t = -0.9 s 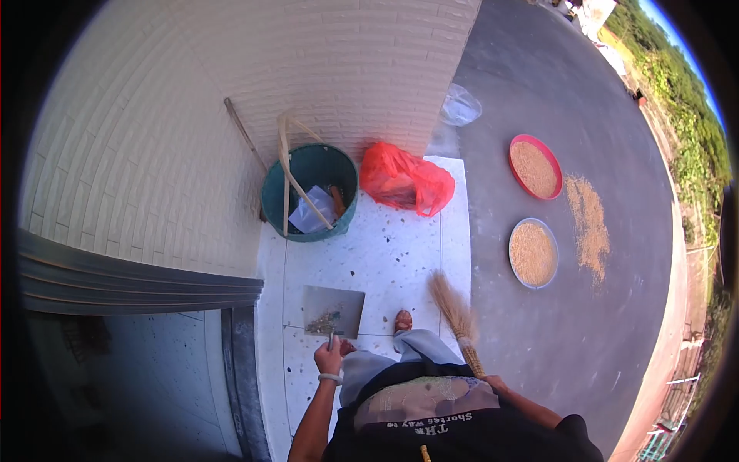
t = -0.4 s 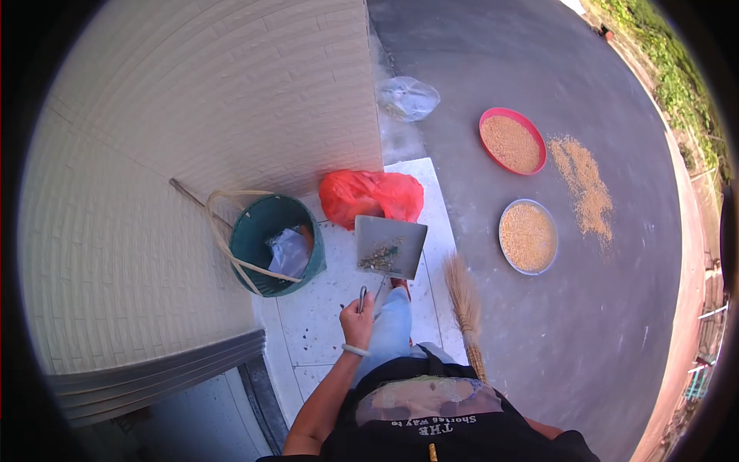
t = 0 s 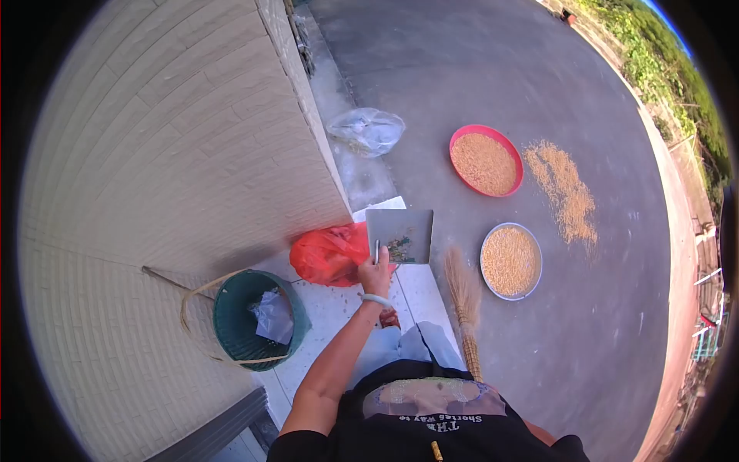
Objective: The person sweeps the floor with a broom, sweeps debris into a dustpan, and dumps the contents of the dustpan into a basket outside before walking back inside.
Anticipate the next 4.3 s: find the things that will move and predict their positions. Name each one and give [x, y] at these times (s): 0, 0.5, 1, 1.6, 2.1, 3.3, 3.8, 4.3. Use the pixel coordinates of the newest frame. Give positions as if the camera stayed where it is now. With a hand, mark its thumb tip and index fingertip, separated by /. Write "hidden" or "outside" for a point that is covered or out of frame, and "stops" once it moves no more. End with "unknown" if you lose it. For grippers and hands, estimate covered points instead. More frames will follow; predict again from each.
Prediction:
gray long-handled dustpan: [400, 236] [383, 187] [368, 185] [368, 179] [370, 183] [370, 183] hidden hidden
straw hand broom: [465, 310] [459, 241] [461, 228] [463, 241] [468, 242] [318, 423] [255, 457] [224, 433]
left hand: [383, 250]/[387, 264] [380, 141]/[382, 152] [366, 131]/[372, 140] [378, 124]/[374, 129] [367, 294]/[367, 296] outside outside outside
right hand: [474, 389]/[472, 388] [484, 285]/[481, 289] [496, 248]/[495, 255] [496, 265]/[496, 274] [492, 270]/[493, 277] [301, 423]/[305, 425] [220, 447]/[221, 448] [201, 420]/[192, 414]

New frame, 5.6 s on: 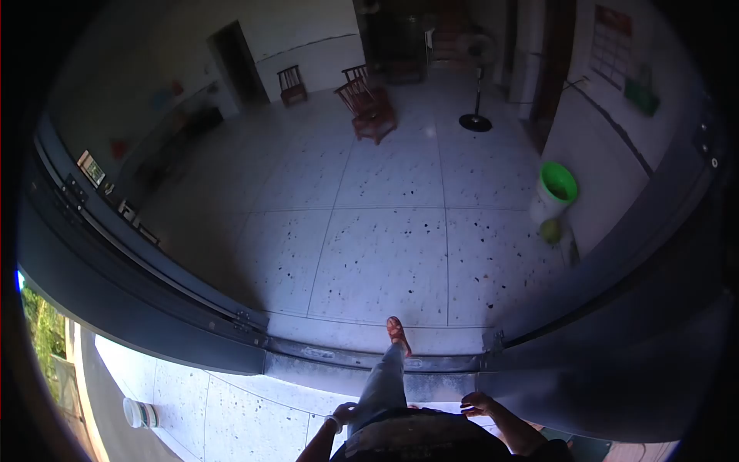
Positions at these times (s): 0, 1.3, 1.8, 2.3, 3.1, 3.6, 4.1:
left hand: [360, 409]/[359, 406] [292, 73]/[302, 72] unknown
right hand: [462, 401]/[462, 402] [434, 230]/[436, 228] unknown

